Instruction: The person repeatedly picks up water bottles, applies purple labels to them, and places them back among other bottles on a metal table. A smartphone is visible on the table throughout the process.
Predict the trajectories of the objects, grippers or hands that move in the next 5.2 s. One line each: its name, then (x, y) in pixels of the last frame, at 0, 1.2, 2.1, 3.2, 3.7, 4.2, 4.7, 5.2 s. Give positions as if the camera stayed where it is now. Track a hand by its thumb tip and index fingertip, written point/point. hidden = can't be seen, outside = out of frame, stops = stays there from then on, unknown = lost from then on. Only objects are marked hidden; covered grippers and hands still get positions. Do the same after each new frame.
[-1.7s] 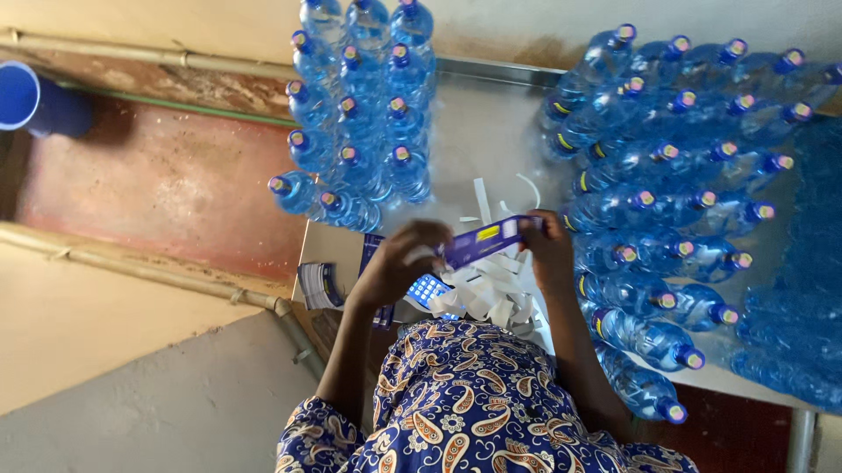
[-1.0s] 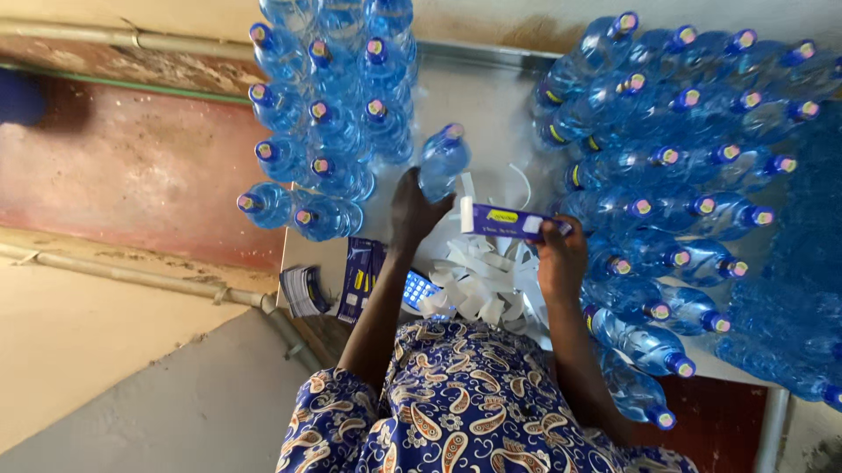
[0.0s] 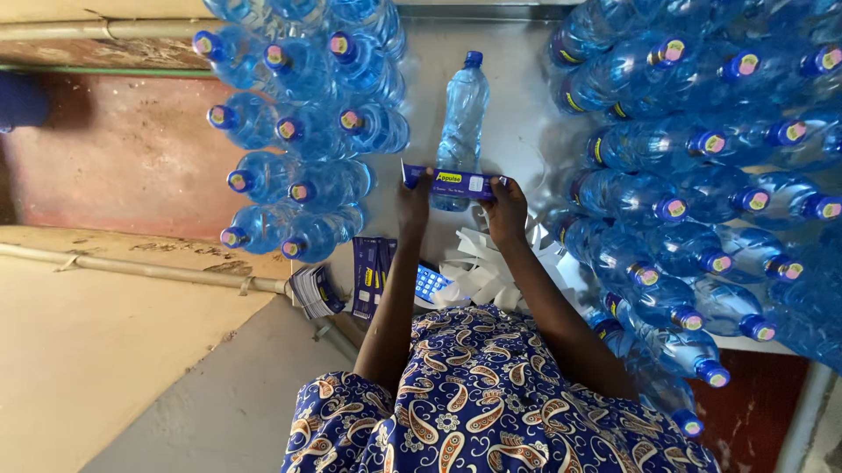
blue water bottle: (460, 133) (460, 132) (443, 142) (464, 158) (470, 217) (499, 205) (601, 143) (611, 127)
purple bottle label: (451, 181) (450, 183) (442, 187) (468, 219) (489, 266) hidden hidden hidden
left hand: (439, 162)/(437, 175) (438, 160)/(432, 173) (451, 199)/(448, 194) (448, 182)/(462, 176) (457, 195)/(466, 184) (472, 237)/(466, 168) (623, 175)/(609, 85) (653, 159)/(620, 74)
right hand: (493, 170)/(493, 174) (482, 163)/(482, 169) (461, 160)/(455, 166) (487, 143)/(448, 142) (481, 234)/(455, 172) (476, 253)/(513, 171) (528, 214)/(572, 180) (505, 189)/(502, 180)

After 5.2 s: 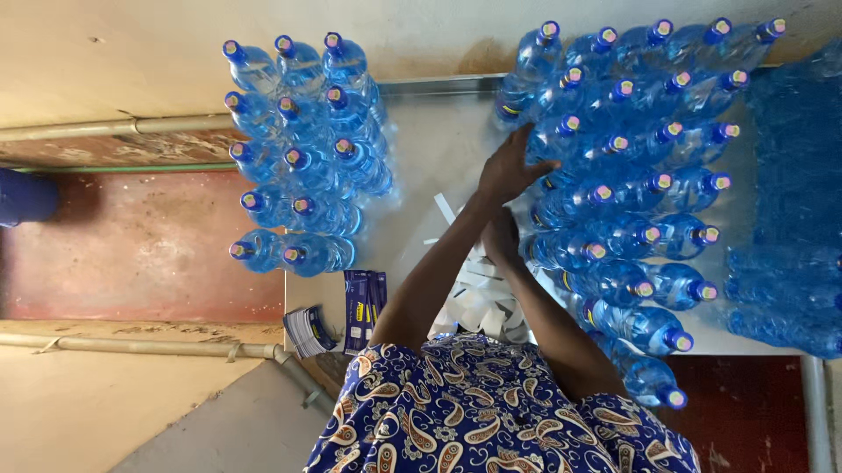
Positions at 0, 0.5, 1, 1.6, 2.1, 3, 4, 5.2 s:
blue water bottle: (546, 142) (539, 165) stops
bunch of white backing paper strips: (484, 300) (492, 299) (497, 300) (518, 295) (524, 311) (525, 321) (518, 301) (471, 308)
left hand: (581, 160)/(545, 109) (496, 242)/(474, 200) (480, 314)/(456, 251) (534, 344)/(530, 304) (514, 298)/(533, 273) (495, 307)/(499, 253) (519, 280)/(537, 253) (476, 307)/(483, 296)
right hand: (480, 222)/(477, 216) (465, 279)/(460, 273) (521, 313)/(560, 307) (507, 284)/(521, 295) (526, 294)/(541, 292) (541, 311)/(553, 304) (520, 256)/(528, 248) (536, 232)/(528, 218)

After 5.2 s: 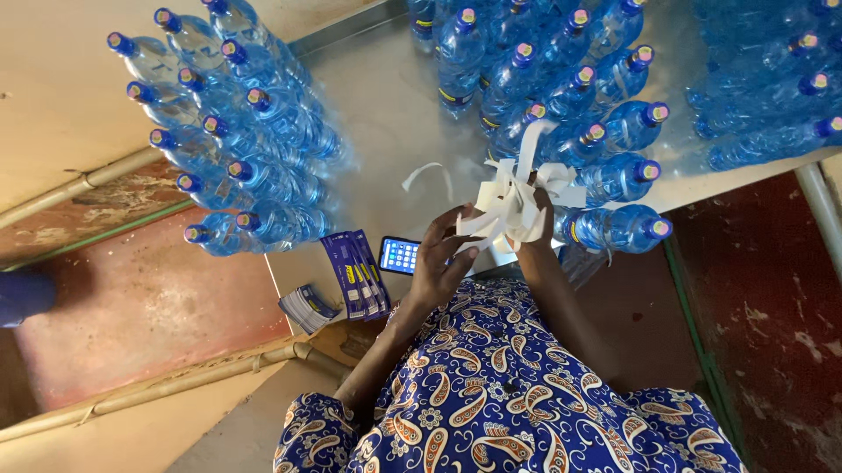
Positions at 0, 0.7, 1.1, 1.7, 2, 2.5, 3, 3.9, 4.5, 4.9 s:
bunch of white backing paper strips: (513, 208) (560, 269) (677, 271) (697, 128) (678, 234) (678, 234) (678, 234) hidden hidden hidden
purple bottle label: hidden (474, 244) (452, 224) (428, 216) (452, 219) (493, 224) (469, 196) (451, 227) (458, 211) (645, 171)
left hand: (479, 253)/(485, 241) (428, 216)/(455, 200) (401, 209)/(410, 190) (390, 233)/(390, 230) (409, 238)/(412, 233) (430, 216)/(440, 199) (467, 192)/(459, 201) (448, 193)/(448, 191) (452, 192)/(451, 195) (453, 211)/(448, 220)
right hand: (532, 183)/(524, 169) (517, 272)/(519, 242) (634, 207)/(632, 222) (759, 81)/outside (567, 212)/(570, 201) (502, 210)/(507, 190) (467, 223)/(486, 173) (467, 208)/(467, 215) (468, 203)/(472, 208) (715, 195)/(724, 193)

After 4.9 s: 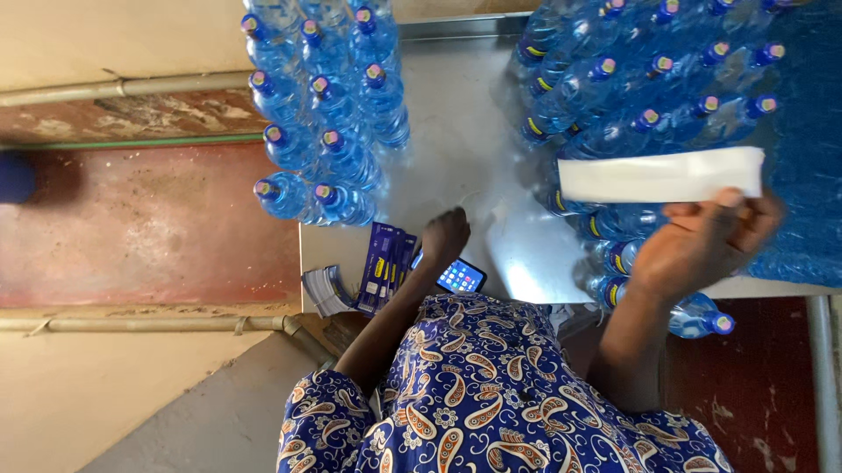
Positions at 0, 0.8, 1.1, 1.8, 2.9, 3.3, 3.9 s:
purple bottle label: (660, 176) (524, 214) (507, 206) (476, 211) (505, 215) (467, 165) (445, 202)
blue water bottle: (384, 108) (384, 108) (384, 108) (384, 108) (420, 124) (455, 152) (452, 159)
left hand: (468, 218)/(463, 226) (521, 223)/(519, 220) (472, 201)/(477, 203) (464, 274)/(471, 270) (451, 134)/(394, 102) (479, 149)/(442, 113) (429, 189)/(428, 195)
right hand: (733, 199)/(742, 196) (524, 218)/(524, 200) (547, 210)/(536, 209) (518, 203)/(527, 182) (554, 214)/(567, 208) (503, 163)/(515, 163) (480, 192)/(485, 193)

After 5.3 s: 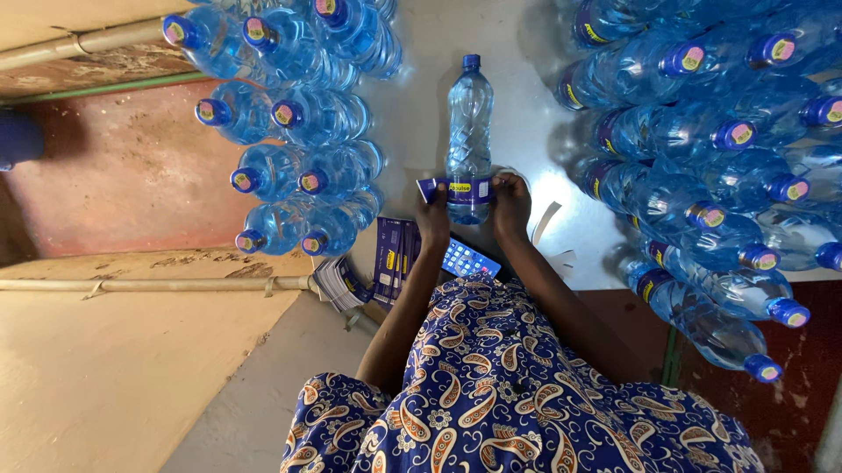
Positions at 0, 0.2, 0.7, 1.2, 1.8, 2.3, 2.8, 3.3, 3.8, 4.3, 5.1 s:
purple bottle label: (460, 191) (455, 189) (455, 192) (458, 189) (502, 217) (506, 237) (524, 210) (542, 184) (560, 159) stops
blue water bottle: (468, 139) (458, 138) (454, 147) (467, 149) (519, 158) (532, 167) (548, 181) (631, 134) (604, 156) stops
purple bottle label: hidden hidden hidden hidden hidden hidden hidden hidden hidden (392, 255) (454, 248)
left hand: (450, 177)/(447, 181) (443, 174)/(437, 179) (469, 207)/(457, 191) (444, 178)/(440, 178) (481, 184)/(489, 194) (524, 275)/(481, 203) (514, 227)/(489, 174) (631, 164)/(612, 101) (442, 217)/(423, 193) (382, 235)/(379, 243) (437, 237)/(430, 222)
right hand: (493, 170)/(497, 170) (488, 177)/(489, 169) (480, 164)/(474, 164) (454, 126)/(475, 114) (547, 152)/(491, 131) (562, 171)/(496, 142) (510, 200)/(584, 158) (569, 210)/(624, 175) (486, 237)/(492, 210) (494, 234)/(499, 209) (468, 233)/(463, 237)

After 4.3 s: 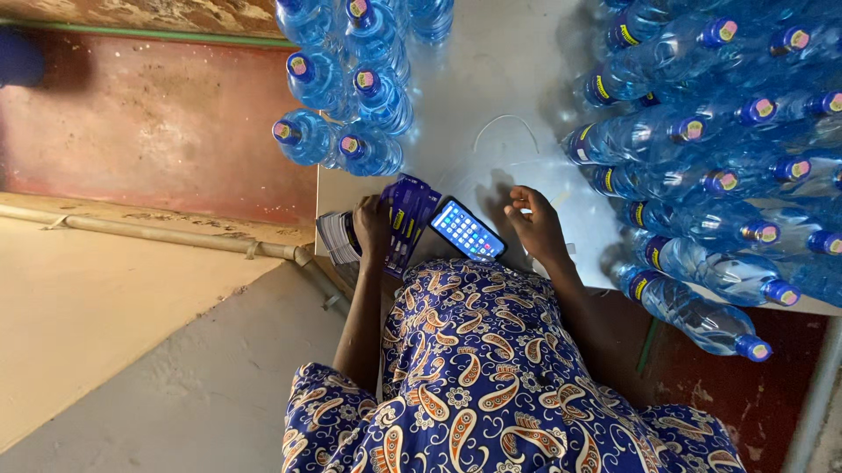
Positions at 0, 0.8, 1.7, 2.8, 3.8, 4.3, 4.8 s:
purple bottle label: (401, 217) (470, 205) (477, 223) (492, 203) (503, 177) (504, 184) (467, 169)
left hand: (396, 193)/(391, 203) (458, 189)/(454, 173) (487, 180)/(488, 172) (484, 163)/(482, 152) (489, 172)/(497, 180) (507, 176)/(514, 186) (508, 182)/(504, 182)
right hand: (505, 210)/(512, 190) (486, 193)/(480, 199) (498, 197)/(495, 203) (510, 171)/(506, 182) (516, 183)/(523, 160) (513, 181)/(515, 179) (506, 189)/(518, 170)

